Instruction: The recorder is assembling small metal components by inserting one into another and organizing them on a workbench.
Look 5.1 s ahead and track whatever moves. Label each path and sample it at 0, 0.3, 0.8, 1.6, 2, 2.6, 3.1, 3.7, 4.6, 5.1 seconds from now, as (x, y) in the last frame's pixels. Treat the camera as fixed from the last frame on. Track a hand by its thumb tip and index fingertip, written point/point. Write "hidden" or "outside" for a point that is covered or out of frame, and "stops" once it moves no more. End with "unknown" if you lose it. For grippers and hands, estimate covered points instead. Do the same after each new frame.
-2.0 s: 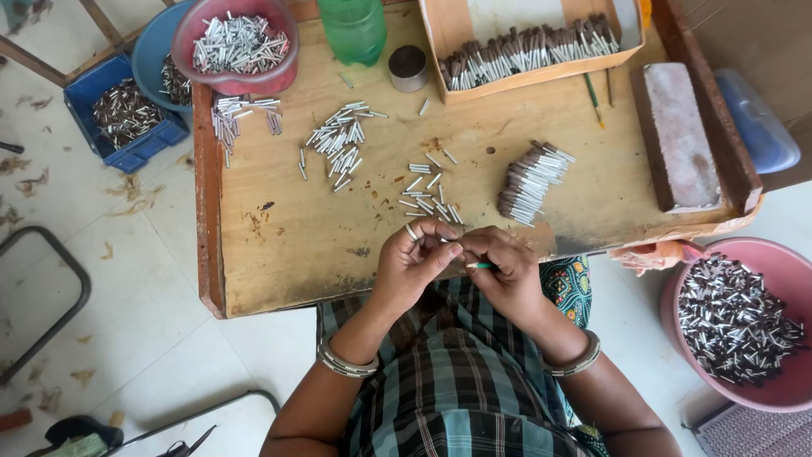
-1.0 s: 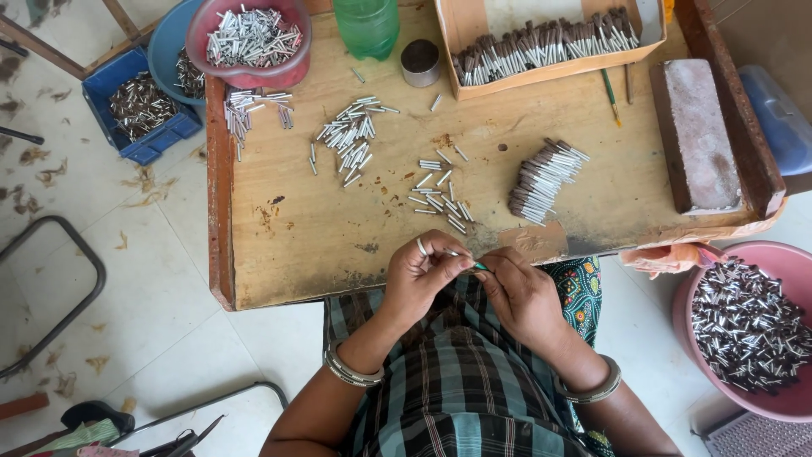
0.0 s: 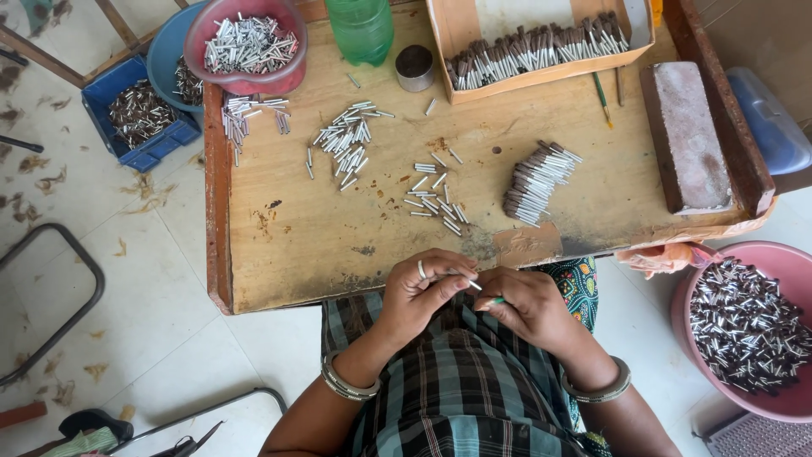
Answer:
green-handled tool: (496, 301) (511, 254) (479, 267) (476, 267) (478, 269) (516, 282) (498, 298) (514, 212) (473, 265) (514, 280)
small metal ferrule with bristles: hidden hidden (447, 250) (441, 247) (457, 259) (480, 282) (474, 281) hidden hidden hidden
small metal ferrule with bristles: hidden hidden hidden hidden hidden hidden hidden (420, 220) (452, 255) (476, 275)
left hand: (467, 287)/(470, 277) (451, 246)/(449, 233) (453, 253)/(449, 246) (449, 257)/(445, 252) (466, 267)/(464, 261) (471, 283)/(475, 277) (462, 277)/(465, 274) (420, 224)/(419, 223) (460, 262)/(458, 257) (468, 276)/(472, 270)
right hand: (479, 306)/(484, 302) (500, 260)/(508, 252) (467, 269)/(465, 254) (478, 277)/(483, 267) (479, 278)/(482, 269) (489, 293)/(491, 293) (481, 307)/(486, 298) (508, 218)/(508, 204) (475, 274)/(478, 264) (483, 288)/(489, 287)

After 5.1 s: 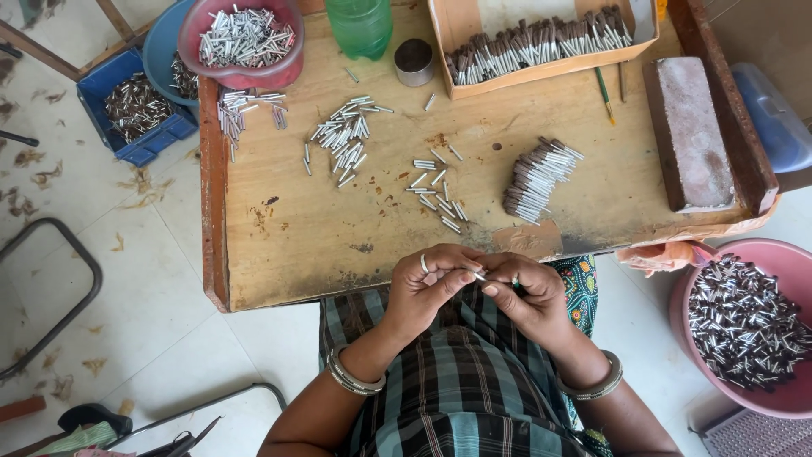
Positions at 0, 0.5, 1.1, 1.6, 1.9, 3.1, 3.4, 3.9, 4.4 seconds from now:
green-handled tool: (515, 281) (493, 289) (512, 213) (478, 258) (479, 263) (479, 273) (480, 273) (516, 284) (519, 290)
small metal ferrule with bristles: hidden hidden (421, 208) (442, 234) (455, 250) (453, 262) (458, 265) (478, 279) (480, 289)
left hand: (469, 276)/(473, 271) (464, 275)/(466, 269) (425, 210)/(417, 204) (440, 248)/(435, 242) (449, 250)/(452, 244) (452, 266)/(454, 258) (460, 270)/(460, 263) (483, 291)/(478, 280) (468, 283)/(471, 282)
right hand: (484, 289)/(490, 288) (477, 304)/(476, 287) (508, 217)/(506, 197) (470, 267)/(476, 251) (479, 274)/(484, 261) (480, 281)/(484, 271) (482, 281)/(486, 273) (490, 294)/(490, 286) (490, 299)/(496, 298)

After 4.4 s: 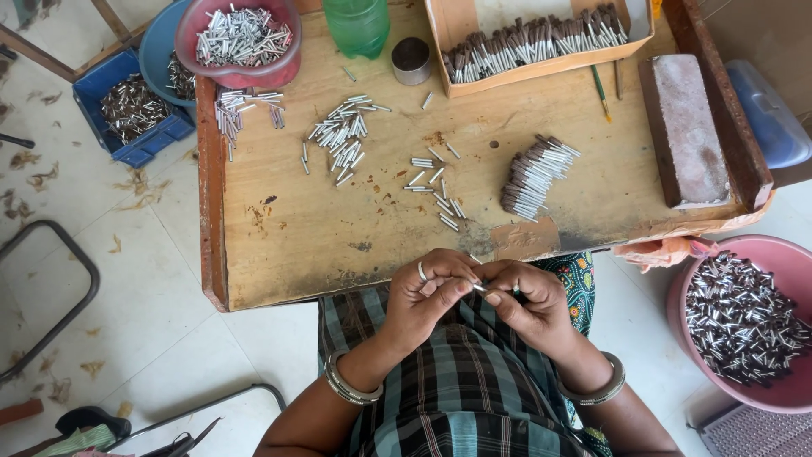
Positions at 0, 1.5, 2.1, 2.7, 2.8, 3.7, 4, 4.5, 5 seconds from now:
green-handled tool: (516, 288) (476, 264) (495, 274) (513, 288) (513, 290) (488, 255) (478, 259) (474, 262) (512, 274)
small metal ferrule with bristles: hidden (450, 252) (460, 263) (479, 281) (478, 286) hidden hidden hidden hidden
small metal ferrule with bristles: hidden hidden hidden hidden hidden (454, 239) (454, 244) (455, 252) (474, 269)
left hand: (464, 282)/(468, 280) (446, 254)/(446, 245) (460, 267)/(455, 260) (476, 283)/(477, 270) (471, 287)/(473, 279) (461, 242)/(455, 236) (450, 251)/(444, 244) (455, 256)/(457, 250) (476, 277)/(475, 268)
right hand: (488, 298)/(494, 296) (478, 275)/(483, 264) (480, 284)/(486, 272) (485, 293)/(489, 292) (485, 297)/(490, 295) (474, 256)/(475, 244) (470, 270)/(477, 251) (476, 274)/(482, 263) (483, 285)/(485, 282)

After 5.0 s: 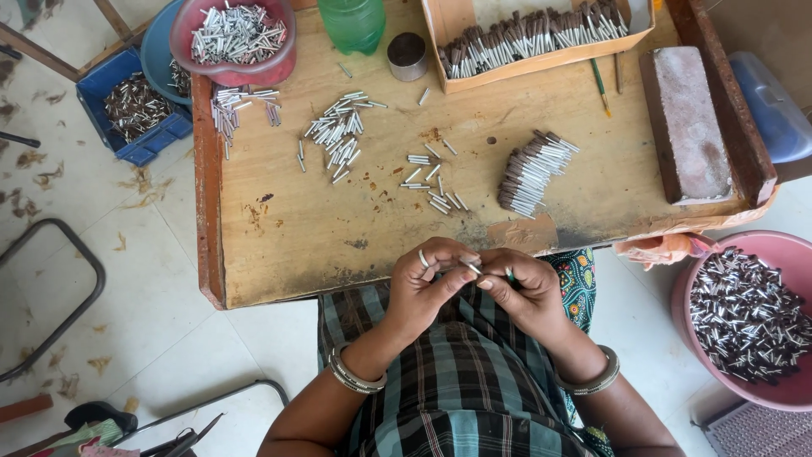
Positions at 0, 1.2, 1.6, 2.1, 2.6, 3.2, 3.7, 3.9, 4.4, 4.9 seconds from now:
green-handled tool: (510, 273) (503, 219) (477, 255) (477, 259) (515, 271) (494, 281) (518, 204) (482, 259) (475, 251) (490, 261)
small metal ferrule with bristles: hidden (444, 214) (449, 228) (454, 247) (477, 265) (472, 269) hidden hidden hidden hidden
small metal ferrule with bristles: hidden hidden hidden hidden hidden hidden (435, 209) (450, 235) (451, 239) (452, 245)
left hand: (474, 276)/(473, 267) (441, 217)/(431, 214) (446, 246)/(442, 238) (461, 254)/(460, 248) (466, 264)/(472, 259) (456, 262)/(460, 257) (440, 210)/(428, 207) (459, 240)/(455, 231) (452, 240)/(453, 235) (461, 251)/(455, 246)
right hand: (481, 283)/(484, 281) (494, 226)/(497, 203) (469, 263)/(477, 246) (477, 268)/(482, 256) (487, 278)/(489, 278) (475, 297)/(477, 278) (517, 209)/(529, 208) (470, 259)/(468, 241) (475, 262)/(480, 249) (480, 270)/(486, 262)

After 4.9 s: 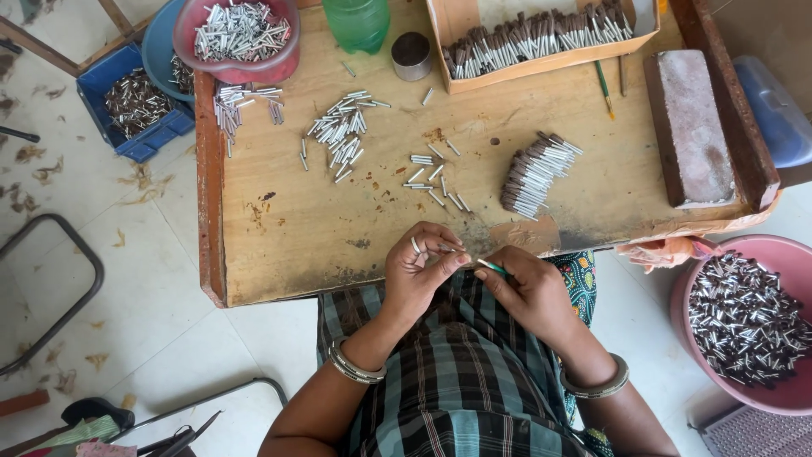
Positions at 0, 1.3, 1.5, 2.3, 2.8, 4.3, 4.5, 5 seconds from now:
green-handled tool: (492, 267) (532, 195) (486, 249) (476, 259) (512, 274) (479, 255) (480, 255) (474, 256)
small metal ferrule with bristles: hidden hidden (452, 236) (455, 247) (474, 264) hidden hidden hidden
left hand: (463, 256)/(457, 251) (439, 209)/(427, 206) (467, 241)/(463, 235) (455, 249)/(453, 243) (481, 272)/(476, 267) (455, 243)/(451, 232) (455, 244)/(446, 236) (453, 247)/(452, 239)
right hand: (482, 276)/(488, 267) (528, 200)/(537, 188) (476, 253)/(474, 237) (477, 270)/(483, 255) (485, 283)/(486, 277) (472, 253)/(467, 236) (474, 263)/(471, 247) (476, 265)/(481, 254)

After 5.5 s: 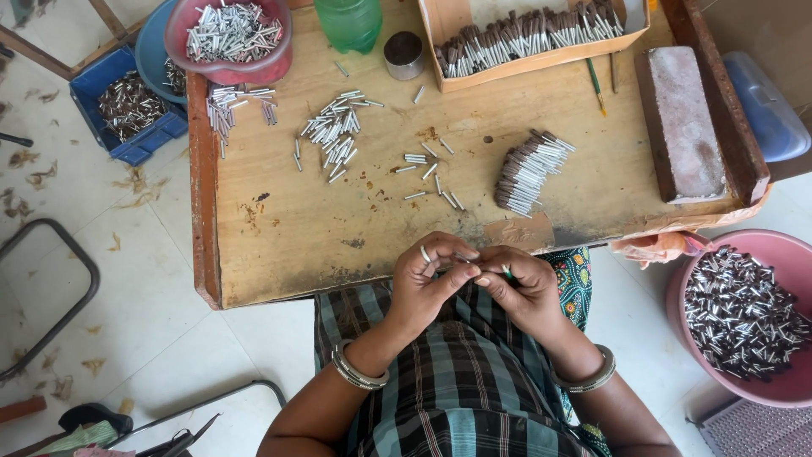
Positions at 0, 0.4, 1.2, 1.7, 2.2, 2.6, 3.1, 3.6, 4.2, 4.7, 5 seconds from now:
green-handled tool: (507, 272) (506, 280) (484, 229) (478, 253) (479, 258) (519, 268) (499, 280) (535, 171) (479, 247) (472, 248) (483, 255)
small metal ferrule with bristles: hidden hidden (449, 218) (442, 231) (456, 246) (479, 262) (476, 261) hidden hidden hidden hidden
small metal ferrule with bristles: hidden hidden hidden hidden hidden hidden hidden (408, 178) (430, 207) (451, 235) (453, 238)
left hand: (470, 267)/(469, 257) (470, 273)/(474, 263) (451, 226)/(445, 222) (451, 241)/(445, 236) (466, 252)/(463, 245) (480, 270)/(484, 258) (467, 262)/(472, 254) (412, 181)/(402, 176) (444, 233)/(439, 228) (454, 241)/(454, 237) (459, 247)/(453, 244)
right hand: (478, 281)/(481, 276) (485, 281)/(487, 280) (474, 232)/(479, 218) (476, 265)/(482, 251) (479, 266)/(483, 255) (488, 275)/(491, 269) (485, 281)/(494, 278) (530, 180)/(542, 170) (472, 257)/(477, 240) (476, 259)/(481, 250) (477, 265)/(482, 256)

